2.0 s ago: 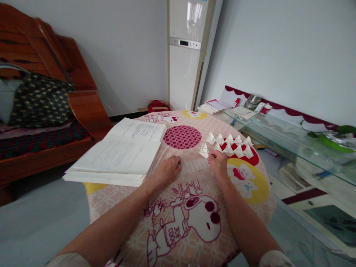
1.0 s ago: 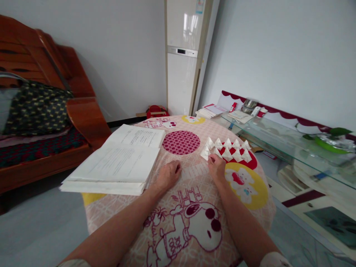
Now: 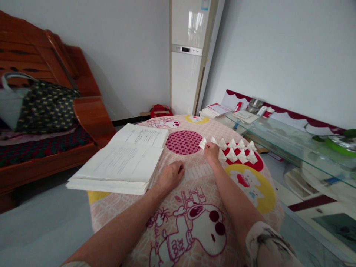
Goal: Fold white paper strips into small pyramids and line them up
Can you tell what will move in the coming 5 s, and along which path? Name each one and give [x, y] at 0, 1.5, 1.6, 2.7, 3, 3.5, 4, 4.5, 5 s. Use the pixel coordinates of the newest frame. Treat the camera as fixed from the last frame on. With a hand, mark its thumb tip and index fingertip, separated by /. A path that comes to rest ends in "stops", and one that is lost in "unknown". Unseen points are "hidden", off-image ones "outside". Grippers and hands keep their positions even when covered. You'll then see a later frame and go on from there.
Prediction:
left hand: [182, 170]/[183, 171] [153, 166]/[151, 161] [155, 167]/[152, 160] [154, 168]/[151, 162] [146, 167]/[148, 166] [144, 167]/[146, 167] [145, 165]/[147, 167] [153, 170]/[150, 165] [153, 171]/[151, 166]
right hand: [206, 146]/[203, 146] [197, 181]/[198, 186] stops

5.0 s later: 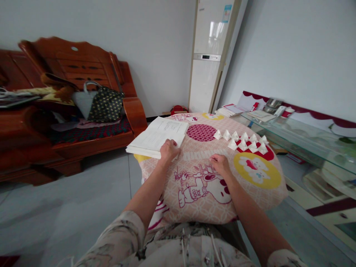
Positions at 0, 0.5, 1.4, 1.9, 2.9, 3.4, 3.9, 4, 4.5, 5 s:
left hand: [177, 149]/[175, 146] [177, 149]/[175, 147] [176, 148]/[175, 146] [174, 147]/[174, 147] [175, 153]/[175, 149] [175, 152]/[174, 150] [172, 151]/[174, 151] [171, 150]/[173, 150] [179, 150]/[179, 152] [183, 150]/[183, 151]

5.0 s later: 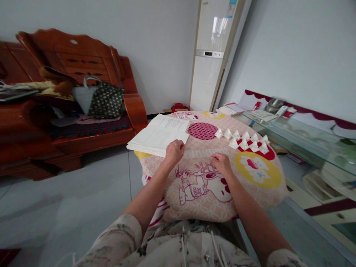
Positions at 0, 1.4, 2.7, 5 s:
printed white paper sheet: [160, 138] [160, 138] [160, 138] [210, 156]
left hand: [184, 148]/[185, 149] [179, 149]/[179, 146] [176, 146]/[178, 147] [198, 155]/[192, 160]
right hand: [212, 158]/[210, 161] [212, 158]/[211, 161] [212, 158]/[211, 162] [223, 160]/[221, 160]

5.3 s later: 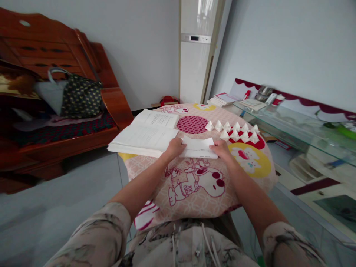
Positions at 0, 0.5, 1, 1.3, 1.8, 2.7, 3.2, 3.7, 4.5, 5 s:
left hand: [184, 145]/[181, 146] [183, 146]/[180, 146] [183, 146]/[179, 149] [182, 146]/[179, 149] [182, 146]/[180, 149] [182, 146]/[179, 144] [184, 146]/[191, 148] [192, 156]/[197, 152] stops
right hand: [211, 147]/[210, 149] [211, 146]/[213, 149] [211, 146]/[213, 151] [211, 146]/[213, 150] [211, 146]/[213, 149] [211, 145]/[213, 149] [211, 146]/[213, 148] [210, 142]/[211, 144] [202, 158]/[200, 159] [216, 155]/[214, 156]

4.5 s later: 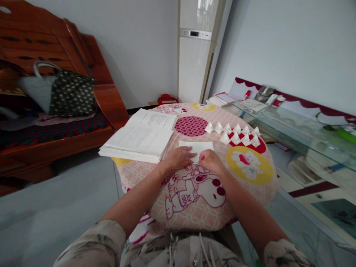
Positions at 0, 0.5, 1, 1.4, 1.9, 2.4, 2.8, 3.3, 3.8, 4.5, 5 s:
printed white paper sheet: [196, 151] [197, 152] [196, 152] [196, 153] [198, 153] [198, 148] [199, 145] [200, 145] [202, 145] [205, 144] [199, 184]
left hand: [192, 162]/[196, 155] [192, 161]/[196, 154] [189, 162]/[192, 152] [177, 161]/[188, 153] [197, 164]/[201, 154] [195, 152]/[193, 157] [193, 150]/[194, 152] [191, 148]/[194, 149] [195, 152]/[199, 149] [183, 135]/[188, 139] [196, 150]/[197, 154]
right hand: [201, 163]/[200, 163] [216, 159]/[214, 161] [203, 162]/[201, 163] [217, 164]/[215, 165] [218, 151]/[215, 151] [217, 149]/[213, 146] [215, 148]/[211, 139] [214, 147]/[209, 141] [213, 143]/[215, 144] [224, 138]/[223, 138] [206, 152]/[205, 151]

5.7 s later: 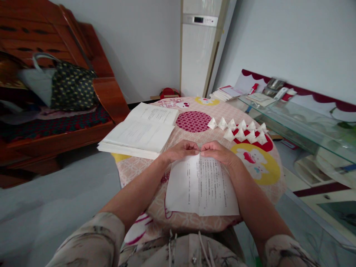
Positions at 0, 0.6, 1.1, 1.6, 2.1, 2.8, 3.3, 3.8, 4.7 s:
printed white paper sheet: [201, 186] [199, 186] [199, 184] [198, 169] [199, 167] [200, 168] [202, 166] [209, 158] [210, 157]
left hand: [201, 153]/[197, 156] [200, 152]/[198, 153] [201, 151]/[199, 151] [191, 149]/[197, 146] [196, 154]/[197, 146] [196, 154]/[198, 146] [194, 153]/[197, 145] [200, 159]/[201, 149] [199, 158]/[200, 148]
right hand: [200, 155]/[204, 157] [200, 152]/[203, 155] [202, 151]/[204, 153] [213, 152]/[216, 152] [219, 151]/[221, 152] [223, 162]/[221, 156] [225, 167]/[223, 157] [231, 159]/[230, 153] [233, 165]/[232, 157]

